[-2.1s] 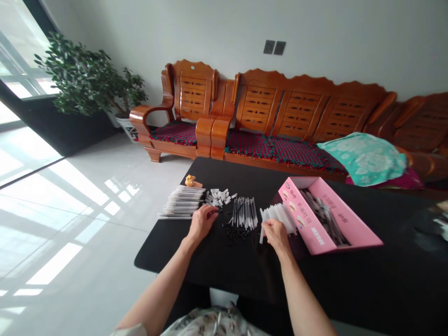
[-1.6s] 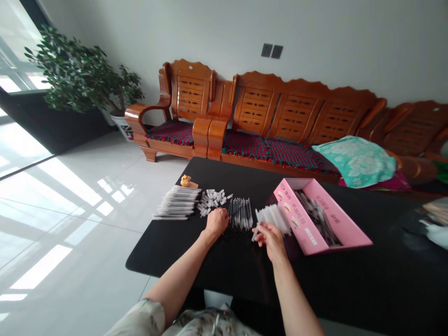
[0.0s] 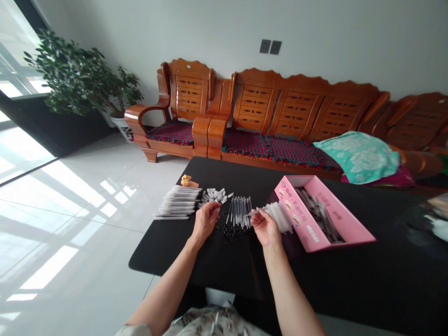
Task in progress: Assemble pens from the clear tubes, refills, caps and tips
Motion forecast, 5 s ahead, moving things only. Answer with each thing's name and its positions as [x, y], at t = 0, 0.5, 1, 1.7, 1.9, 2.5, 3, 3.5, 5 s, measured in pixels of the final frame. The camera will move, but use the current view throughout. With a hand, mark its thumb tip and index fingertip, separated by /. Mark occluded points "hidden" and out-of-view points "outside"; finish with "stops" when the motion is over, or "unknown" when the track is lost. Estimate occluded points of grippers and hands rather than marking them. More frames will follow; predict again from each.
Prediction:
clear pen tube: [260, 212] [260, 213] [256, 211] [253, 212] [253, 212] [252, 213] [251, 213] [250, 215] [237, 229]
small black pen tip: hidden hidden [233, 215] [235, 217] [235, 216] [235, 217] [234, 218] [234, 218] [231, 241]
left hand: [219, 210]/[222, 208] [218, 212]/[221, 211] [233, 213]/[234, 213] [235, 215]/[234, 218] [235, 215]/[234, 218] [238, 218]/[234, 214] [237, 218]/[234, 213] [237, 218]/[233, 213] [213, 214]/[215, 212]
right hand: [258, 211]/[259, 211] [258, 213]/[259, 212] [254, 212]/[255, 210] [250, 212]/[253, 211] [250, 212]/[253, 211] [250, 211]/[253, 214] [249, 211]/[251, 214] [248, 211]/[250, 215] [239, 225]/[234, 217]

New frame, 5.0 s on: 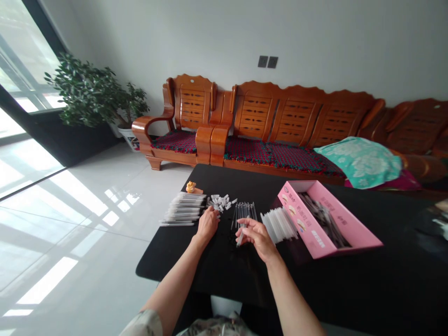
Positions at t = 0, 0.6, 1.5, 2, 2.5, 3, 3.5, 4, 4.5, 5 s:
clear pen tube: [243, 233] [257, 216] [250, 221] [251, 220] [248, 218] [241, 215] [176, 214] hidden hidden hidden
small black pen tip: [237, 245] [242, 223] hidden hidden hidden hidden hidden hidden hidden hidden
translucent pen cap: hidden [216, 208] [231, 216] [236, 218] [238, 218] [235, 214] hidden hidden hidden hidden
left hand: [218, 219]/[220, 217] [219, 212]/[222, 210] [233, 216]/[231, 213] [234, 216]/[234, 216] [236, 216]/[237, 223] [236, 214]/[237, 217] [171, 204]/[175, 210] [172, 205]/[171, 203] [196, 207]/[197, 204] [233, 226]/[232, 226]
right hand: [244, 229]/[240, 221] [255, 216]/[250, 209] [248, 218]/[245, 217] [247, 217]/[245, 217] [248, 215]/[247, 216] [250, 214]/[246, 214] [256, 223]/[256, 222] [267, 223]/[266, 224] [267, 229]/[268, 232] [266, 226]/[266, 231]

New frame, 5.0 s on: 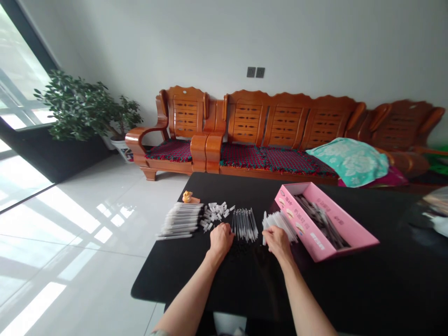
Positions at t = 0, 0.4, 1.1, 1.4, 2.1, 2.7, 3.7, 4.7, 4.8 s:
clear pen tube: [265, 229] [267, 229] [271, 216] [272, 216] [253, 221] [264, 222] [258, 219] [254, 220] [254, 220]
thin pen refill: [232, 222] [230, 219] [234, 228] [237, 231] [241, 228] hidden hidden hidden hidden
small black pen tip: hidden hidden hidden hidden hidden [229, 222] [235, 227] stops
left hand: [232, 234]/[231, 235] [225, 229]/[225, 232] [231, 232]/[229, 233] [234, 236]/[232, 236] [238, 226]/[234, 227] [226, 224]/[230, 222] [234, 227]/[235, 225] [238, 228]/[236, 230] [240, 230]/[236, 229]
right hand: [265, 231]/[265, 237] [264, 229]/[265, 226] [269, 217]/[270, 216] [270, 216]/[271, 215] [254, 222]/[253, 221] [263, 220]/[264, 219] [252, 221]/[252, 220] [249, 223]/[250, 222] [248, 222]/[250, 223]

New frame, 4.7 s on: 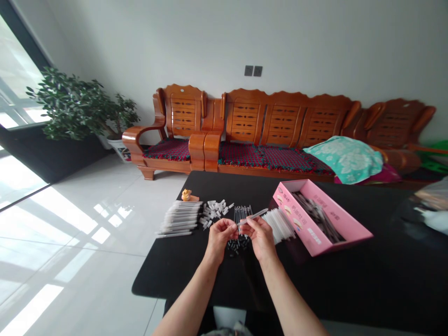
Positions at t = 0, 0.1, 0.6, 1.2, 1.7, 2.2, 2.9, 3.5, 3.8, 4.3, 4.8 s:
clear pen tube: [253, 217] [253, 217] [252, 218] [252, 219] [253, 219] [258, 225] [253, 225] [244, 223] [247, 223] [248, 224] [242, 222]
small black pen tip: [237, 225] [237, 225] [235, 226] [237, 226] [239, 228] [239, 231] [240, 237] hidden hidden hidden hidden
translucent pen cap: hidden hidden hidden hidden hidden hidden [210, 218] [222, 221] [228, 222] [233, 224] [234, 222]
left hand: [237, 224]/[235, 226] [239, 226]/[235, 226] [234, 221]/[237, 233] [239, 224]/[236, 232] [238, 227]/[237, 231] [209, 225]/[212, 221] [213, 218]/[214, 217] [224, 219]/[223, 219] [229, 221]/[228, 220] [231, 221]/[232, 222] [231, 222]/[233, 220]

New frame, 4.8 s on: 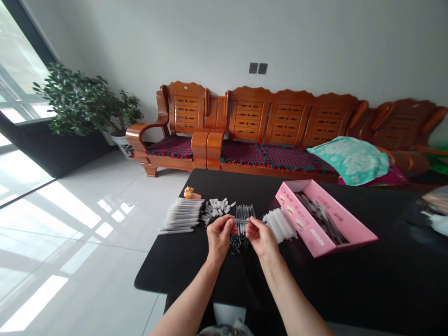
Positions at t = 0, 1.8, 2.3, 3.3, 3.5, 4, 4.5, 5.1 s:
clear pen tube: [244, 221] [183, 223] hidden hidden hidden hidden hidden hidden
clear pen tube: hidden hidden [265, 226] [263, 231] [262, 232] [261, 231] [268, 218] [270, 214]
thin pen refill: hidden [236, 219] [236, 219] [232, 214] [232, 216] [231, 216] [234, 224] [249, 229]
left hand: [233, 220]/[235, 218] [168, 213]/[165, 213] [188, 210]/[187, 207] [224, 224]/[226, 220] [222, 226]/[224, 218] [221, 225]/[222, 215] [225, 231]/[229, 221] [234, 240]/[241, 230]
right hand: [250, 216]/[249, 219] [270, 232]/[271, 234] [268, 232]/[268, 233] [262, 228]/[263, 233] [261, 229]/[262, 232] [261, 229]/[262, 230] [265, 218]/[268, 217] [269, 214]/[272, 214]

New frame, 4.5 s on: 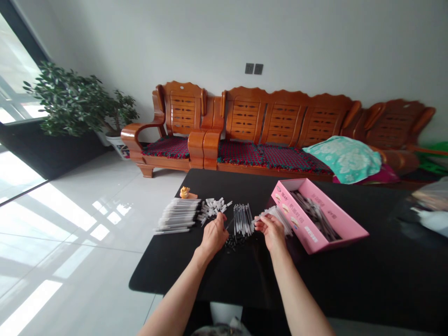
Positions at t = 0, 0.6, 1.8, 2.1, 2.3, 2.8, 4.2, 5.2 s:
clear pen tube: [263, 217] [265, 213] [267, 217] [266, 219] [264, 219] [254, 215] [250, 217] [249, 218]
thin pen refill: [230, 223] [244, 228] hidden hidden hidden hidden hidden hidden
small black pen tip: hidden hidden hidden [221, 235] [219, 235] [231, 225] stops
left hand: [221, 230]/[225, 220] [230, 238]/[237, 229] [214, 223]/[217, 220] [218, 239]/[223, 235] [218, 235]/[222, 232] [233, 227]/[231, 224] [237, 228]/[232, 221] [236, 227]/[231, 227]
right hand: [260, 216]/[263, 216] [264, 212]/[267, 212] [265, 217]/[268, 216] [265, 218]/[267, 216] [263, 219]/[265, 216] [249, 218]/[250, 215] [245, 218]/[248, 220] [244, 219]/[247, 220]

